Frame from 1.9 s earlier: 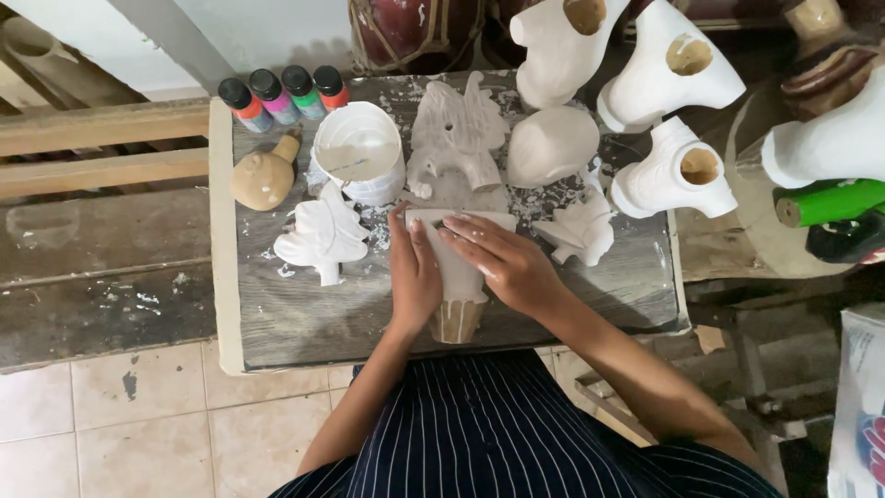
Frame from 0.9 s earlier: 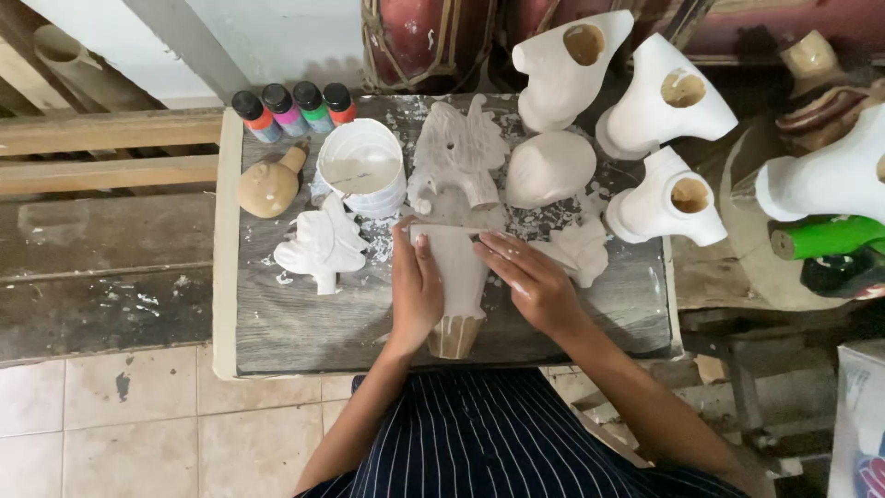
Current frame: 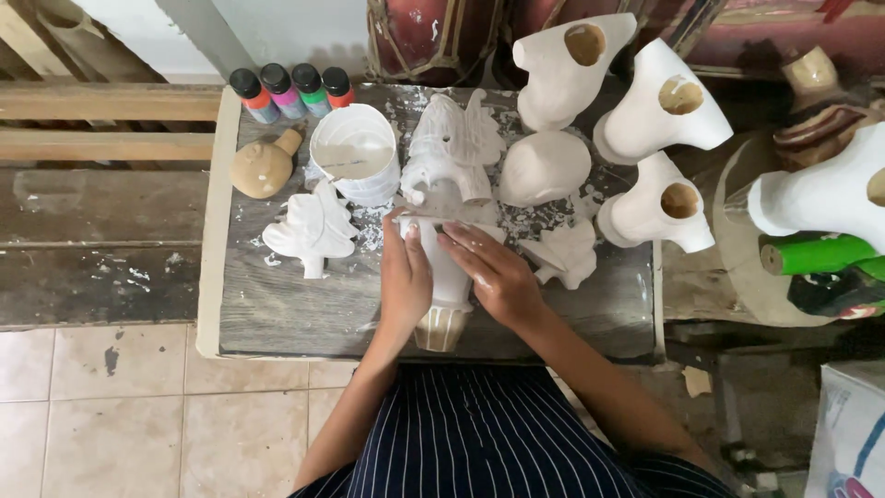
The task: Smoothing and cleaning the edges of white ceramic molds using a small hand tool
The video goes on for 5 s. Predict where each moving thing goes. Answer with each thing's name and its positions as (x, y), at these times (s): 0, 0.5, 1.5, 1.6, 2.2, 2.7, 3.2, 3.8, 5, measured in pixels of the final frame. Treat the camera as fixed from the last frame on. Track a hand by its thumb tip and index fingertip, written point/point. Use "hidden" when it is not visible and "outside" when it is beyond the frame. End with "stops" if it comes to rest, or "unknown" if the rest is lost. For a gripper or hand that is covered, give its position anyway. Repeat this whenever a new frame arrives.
white puppet torso with wooden base: (447, 274) (449, 273) (447, 275) (444, 276) (465, 262) (470, 258) (446, 261) (419, 270) (446, 260)
small gray sandpaper piece: (441, 228) (479, 227) (477, 232) (459, 254) (482, 278) (486, 287) (479, 288) (475, 294) (494, 269)
left hand: (409, 224)/(407, 203) (405, 227)/(401, 206) (408, 233)/(393, 212) (405, 228)/(396, 207) (481, 288)/(468, 227) (484, 281)/(473, 218) (469, 290)/(415, 220) (459, 289)/(385, 223) (477, 297)/(411, 237)
right hand: (469, 250)/(444, 238) (495, 258)/(472, 240) (486, 262)/(466, 240) (475, 282)/(453, 261) (493, 288)/(490, 268) (485, 278)/(484, 259) (480, 279)/(477, 263) (485, 289)/(468, 266) (511, 274)/(504, 249)

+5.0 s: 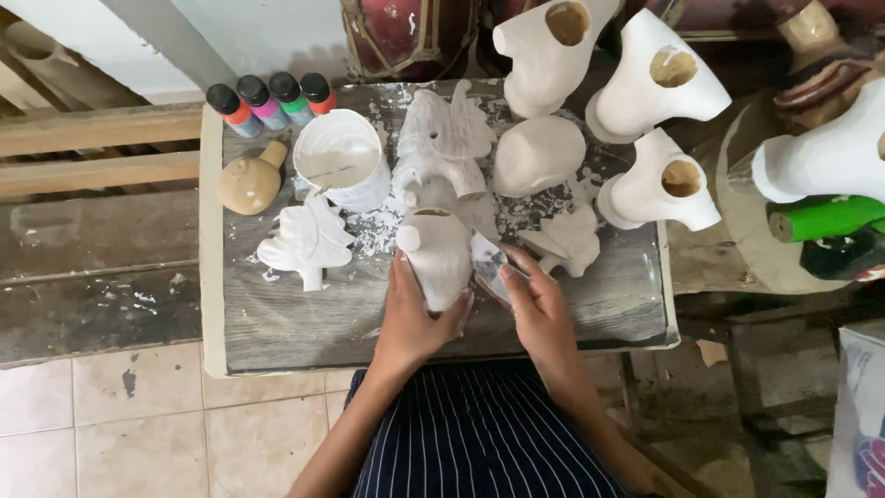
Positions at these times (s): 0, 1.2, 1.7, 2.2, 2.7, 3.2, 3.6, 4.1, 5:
white puppet torso with wooden base: (440, 260) (461, 256) (460, 257) (460, 257) (457, 257) (458, 254) (458, 255) (461, 256) (466, 252)
small gray sandpaper piece: (489, 264) (443, 293) (439, 292) (459, 268) (464, 254) (459, 255) (457, 255) (447, 289) (455, 283)
left hand: (473, 295)/(402, 239) (480, 322)/(433, 229) (481, 322)/(422, 233) (483, 323)/(422, 235) (479, 323)/(424, 232) (480, 323)/(419, 233) (478, 326)/(417, 231) (478, 324)/(419, 231) (481, 321)/(433, 236)
right hand: (507, 268)/(498, 243) (457, 310)/(448, 302) (456, 303)/(449, 296) (467, 294)/(450, 283) (468, 277)/(455, 269) (463, 281)/(449, 274) (467, 283)/(452, 275) (460, 300)/(445, 295) (473, 297)/(461, 289)

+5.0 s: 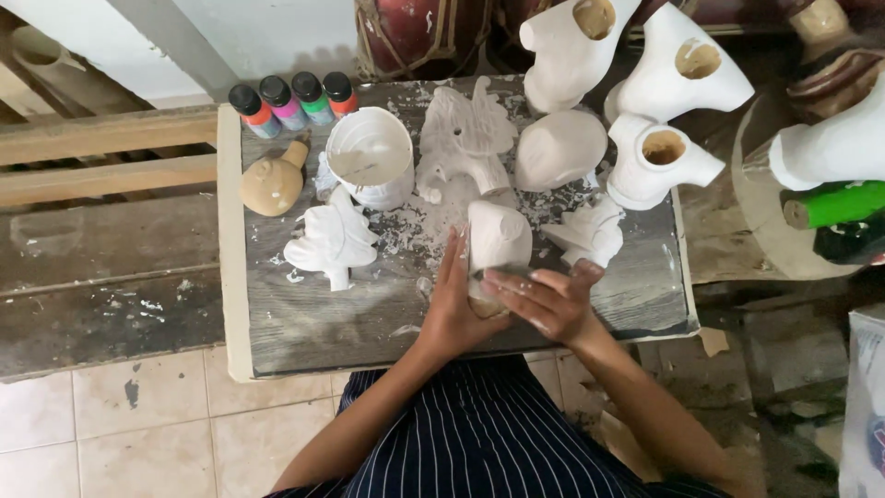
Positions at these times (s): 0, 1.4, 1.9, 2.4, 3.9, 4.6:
white puppet torso with wooden base: (498, 248) (488, 257) (494, 255) (474, 258) (459, 252) (464, 257)
small gray sandpaper piece: (487, 279) (498, 250) (486, 286) (543, 262) (520, 265) (520, 265)
small white puppet torso with neck hole: (655, 160) (655, 160) (655, 160) (655, 160) (707, 157) (694, 157)
left hand: (515, 316)/(465, 233) (512, 314)/(461, 236) (511, 320)/(460, 236) (494, 309)/(439, 239) (473, 268)/(432, 245) (477, 267)/(436, 251)
right hand: (508, 292)/(494, 285) (509, 268)/(495, 258) (517, 297)/(491, 295) (543, 260)/(549, 247) (702, 168)/(717, 179) (709, 169)/(718, 171)

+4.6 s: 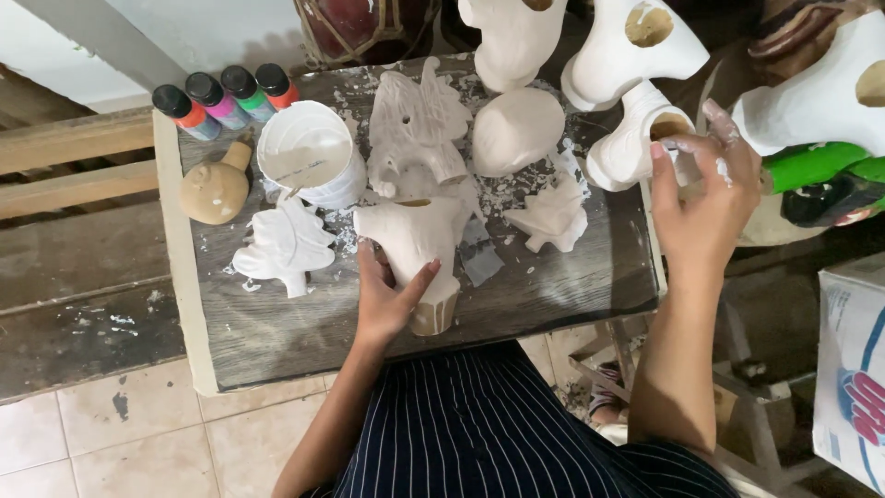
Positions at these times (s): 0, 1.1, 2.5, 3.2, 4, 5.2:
white puppet torso with wooden base: (420, 253) (404, 261) (433, 257) (447, 264) (452, 266) (423, 245)
small gray sandpaper piece: (480, 257) (492, 262) (436, 263) (458, 257) (457, 220) (425, 264)
left hand: (434, 264)/(392, 249) (439, 292)/(360, 245) (455, 307)/(417, 235) (460, 312)/(427, 237) (463, 309)/(429, 238) (448, 304)/(397, 223)
right hand: (662, 147)/(672, 149) (472, 260)/(490, 221) (437, 270)/(424, 264) (457, 270)/(453, 270) (460, 233)/(455, 229) (441, 268)/(425, 252)

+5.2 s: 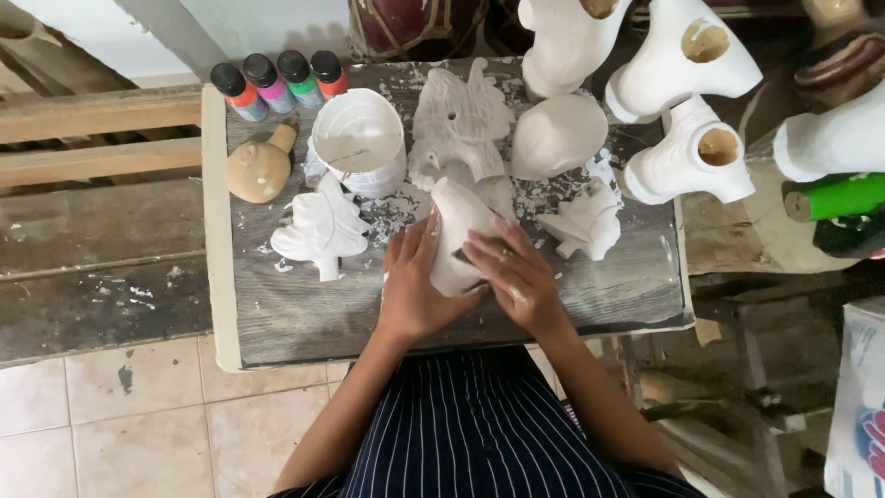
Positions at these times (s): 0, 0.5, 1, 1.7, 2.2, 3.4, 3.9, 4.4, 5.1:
small gray sandpaper piece: (463, 256) hidden hidden (449, 230) (467, 208) (484, 210) (470, 190) (487, 203) (445, 182)
left hand: (479, 298)/(436, 214) (468, 290)/(436, 213) stops
right hand: (479, 261)/(465, 243) (446, 273)/(435, 258) (457, 252)/(442, 232) (470, 244)/(451, 222) (482, 230)/(465, 208) (492, 234)/(481, 210) (484, 208)/(465, 189) (503, 219)/(488, 206) (457, 205)/(442, 181)

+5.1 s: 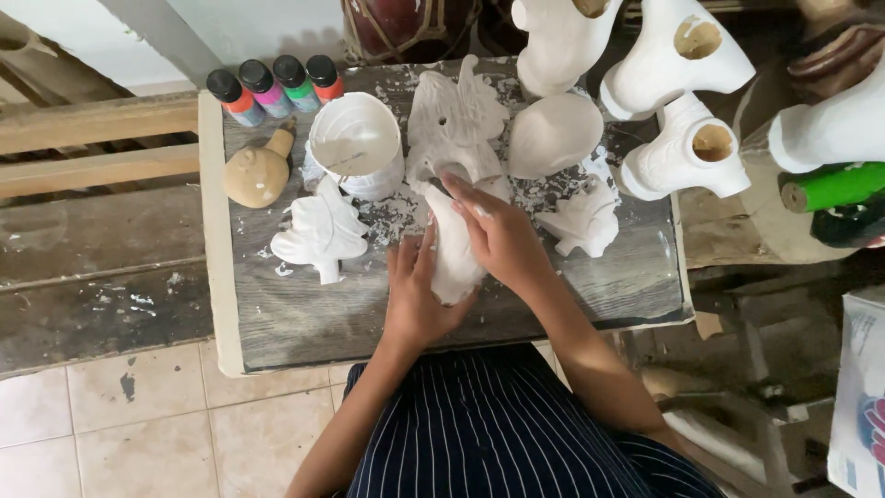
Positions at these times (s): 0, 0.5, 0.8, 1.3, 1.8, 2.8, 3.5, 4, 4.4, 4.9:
small gray sandpaper piece: (442, 185) (470, 241) (468, 245) (505, 222) (440, 235) hidden (430, 284) (474, 290) (522, 272) (543, 267)
left hand: (474, 289)/(432, 221) (473, 289)/(433, 218) (472, 290)/(430, 218) (471, 288)/(429, 217) (469, 297)/(432, 223) (463, 292)/(419, 238) (468, 295)/(401, 226) (472, 307)/(394, 212) (480, 304)/(400, 213) (470, 295)/(418, 243)
right hand: (455, 207)/(439, 185) (489, 248)/(474, 227) (488, 260)/(478, 236) (510, 243)/(503, 217) (452, 250)/(436, 228) (452, 313)/(446, 295) (439, 304)/(431, 287) (477, 310)/(467, 293) (528, 289)/(511, 267) (562, 250)/(543, 247)

